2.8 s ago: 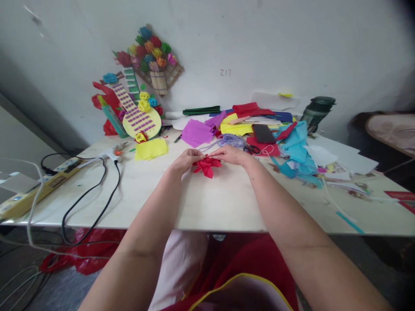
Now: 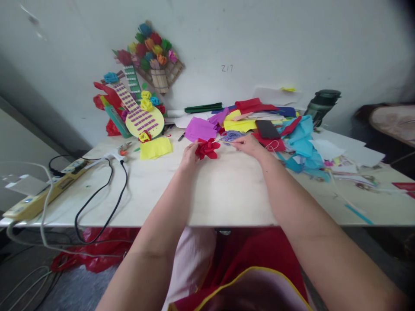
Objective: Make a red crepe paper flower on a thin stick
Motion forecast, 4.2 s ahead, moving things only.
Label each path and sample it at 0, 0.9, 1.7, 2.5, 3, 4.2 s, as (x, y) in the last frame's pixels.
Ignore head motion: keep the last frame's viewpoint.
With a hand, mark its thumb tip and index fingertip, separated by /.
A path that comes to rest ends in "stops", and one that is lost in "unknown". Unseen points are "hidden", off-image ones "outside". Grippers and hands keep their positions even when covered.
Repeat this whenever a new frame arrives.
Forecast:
red crepe paper flower: (207, 149) (218, 146) (216, 158) stops
thin wooden stick: (228, 143) (228, 130) (217, 138) stops
left hand: (199, 139)/(203, 143) (209, 140)/(211, 137) (213, 151)/(210, 144) (209, 151)/(209, 147) (207, 152)/(209, 147) (212, 154)/(212, 147)
right hand: (230, 144)/(230, 146) (225, 139)/(227, 143) (219, 149)/(221, 152) stops

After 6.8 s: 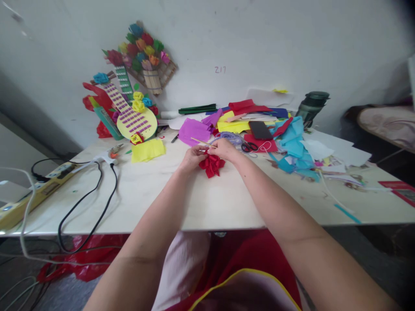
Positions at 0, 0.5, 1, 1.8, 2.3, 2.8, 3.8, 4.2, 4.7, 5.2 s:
thin wooden stick: (203, 143) (204, 142) (204, 142) (202, 145) (203, 142) (204, 143) (207, 149) stops
right hand: (209, 152)/(213, 155) (209, 149)/(212, 154) (210, 150)/(212, 153) (208, 152)/(211, 155) (208, 150)/(213, 153) (208, 149)/(213, 153) (210, 149)/(209, 151) (210, 150)/(206, 151) stops

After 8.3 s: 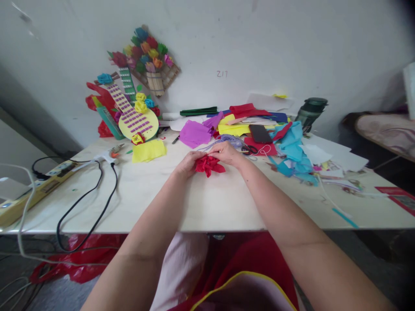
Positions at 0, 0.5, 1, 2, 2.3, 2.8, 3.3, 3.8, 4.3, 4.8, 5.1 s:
red crepe paper flower: (209, 165) (209, 167) (210, 167) (210, 164) (210, 164) (210, 160) (210, 162) (208, 162) (206, 158) stops
thin wooden stick: (210, 153) (211, 153) (210, 154) (210, 154) (211, 152) (211, 149) (212, 150) (211, 152) (203, 149) stops
left hand: (206, 154)/(206, 157) (207, 156)/(206, 158) (207, 157)/(206, 158) (208, 154)/(206, 157) (209, 154)/(204, 158) (208, 148)/(202, 156) (210, 149)/(204, 158) (206, 150)/(207, 156) (207, 155)/(203, 149) (207, 156)/(200, 146) (207, 156)/(201, 146)
right hand: (209, 155)/(205, 155) (209, 156)/(207, 157) (211, 156)/(209, 159) (211, 156)/(208, 157) (212, 152)/(209, 154) (212, 149)/(215, 156) (213, 152)/(211, 153) (212, 154)/(206, 154) (212, 151)/(207, 149) stops

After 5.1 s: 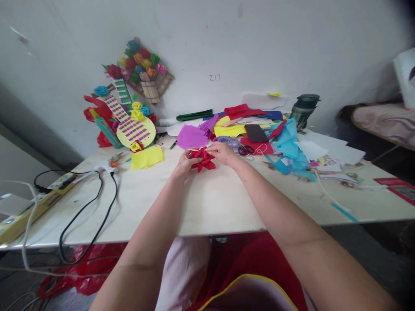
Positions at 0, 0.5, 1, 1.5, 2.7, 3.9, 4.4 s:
left hand: (203, 160)/(198, 150) (202, 159)/(198, 151) (203, 159)/(201, 152) (192, 145)/(199, 153) (200, 155)/(198, 159) (204, 156)/(202, 159) (203, 156)/(204, 160)
right hand: (207, 152)/(203, 151) (207, 152)/(203, 151) (207, 152)/(204, 153) (207, 153)/(204, 154) (209, 155)/(204, 154) (208, 154)/(210, 160) (208, 155)/(203, 155)

